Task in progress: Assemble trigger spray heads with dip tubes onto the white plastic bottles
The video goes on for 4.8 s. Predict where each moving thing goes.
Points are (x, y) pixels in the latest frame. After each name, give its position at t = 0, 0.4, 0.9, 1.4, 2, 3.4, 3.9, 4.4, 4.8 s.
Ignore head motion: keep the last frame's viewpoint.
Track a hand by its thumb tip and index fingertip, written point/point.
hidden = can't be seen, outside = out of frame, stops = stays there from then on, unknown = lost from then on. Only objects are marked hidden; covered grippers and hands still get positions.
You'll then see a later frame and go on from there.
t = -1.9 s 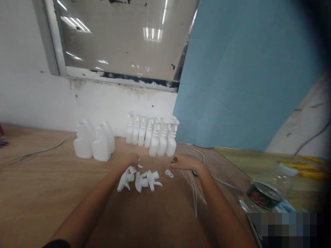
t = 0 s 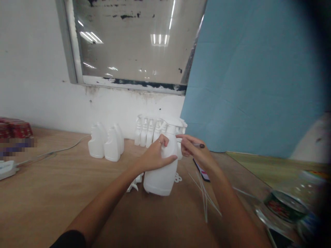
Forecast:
white plastic bottle: (161, 172) (157, 169) (151, 169) (149, 167) (127, 158) (89, 151) stops
white trigger spray head: (173, 125) (178, 134) (177, 134) (178, 137) (258, 116) (200, 144) (199, 152) (198, 148) (176, 144)
thin dark-handled pick tool: (197, 145) (193, 146) (194, 149) (184, 146) (236, 134) hidden hidden (206, 150) (188, 148)
translucent dip tube: hidden hidden hidden hidden (201, 132) hidden (214, 194) (212, 200) (212, 200)
left hand: (175, 157)/(166, 147) (176, 167)/(168, 148) (170, 160)/(168, 145) (167, 158)/(167, 144) (140, 146)/(145, 135) (95, 136)/(81, 132) unknown
right hand: (181, 139)/(176, 140) (173, 139)/(176, 141) (173, 141)/(177, 145) (172, 143)/(170, 138) (247, 123)/(246, 119) (199, 146)/(203, 150) (198, 154)/(198, 156) (197, 151)/(198, 151) (175, 147)/(177, 143)

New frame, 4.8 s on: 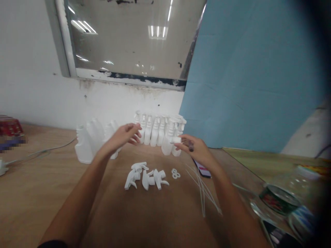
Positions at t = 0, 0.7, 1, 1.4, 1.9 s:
white trigger spray head: (176, 141) (154, 148) (154, 149) (152, 148) (154, 150)
thin dark-handled pick tool: (188, 145) (192, 151) (181, 153) (172, 159) (179, 156)
left hand: (140, 124)/(140, 130) (154, 144)/(156, 146) (156, 144)/(157, 147) (155, 144)/(154, 146) (159, 149)/(157, 149)
right hand: (175, 144)/(177, 140) (172, 143)/(171, 150) (166, 151)/(164, 151) (166, 157)/(164, 159) (168, 157)/(168, 162)

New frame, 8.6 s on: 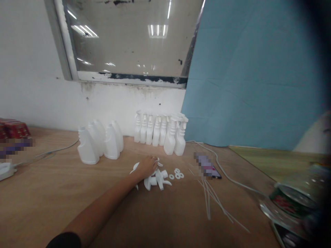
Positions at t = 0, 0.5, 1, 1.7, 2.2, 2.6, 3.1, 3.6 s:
white plastic bottle: (169, 143) (169, 143) (171, 145) (168, 148) (164, 164) (155, 160) (153, 160) (136, 166)
white trigger spray head: (174, 121) (174, 121) (174, 121) (161, 115) (181, 123) (180, 122) (179, 123) (225, 106)
thin dark-handled pick tool: hidden hidden hidden (239, 129) (192, 132) (193, 134) (187, 130) (221, 130)
left hand: (157, 162)/(158, 162) (159, 160)/(160, 159) (179, 142)/(178, 131) (174, 133)/(164, 126) (178, 150)/(170, 136) (167, 153)/(168, 134) (162, 152)/(166, 135) (143, 152)/(153, 136)

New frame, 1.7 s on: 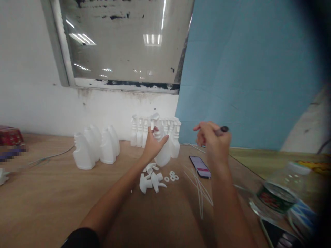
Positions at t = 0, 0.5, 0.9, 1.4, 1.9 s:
white plastic bottle: (162, 150) (157, 165) (149, 162) (147, 162) (130, 168)
white trigger spray head: (155, 119) (172, 126) (171, 126) (170, 126) (208, 112)
thin dark-handled pick tool: (219, 132) (182, 134) (182, 136) (177, 133) (205, 132)
left hand: (167, 136)/(158, 130) (169, 152)/(162, 139) (159, 155)/(160, 137) (155, 154)/(159, 138) (137, 154)/(146, 139)
right hand: (198, 124)/(195, 130) (164, 132)/(168, 132) (165, 132)/(166, 132) (163, 135)/(165, 133) (203, 118)/(194, 117)

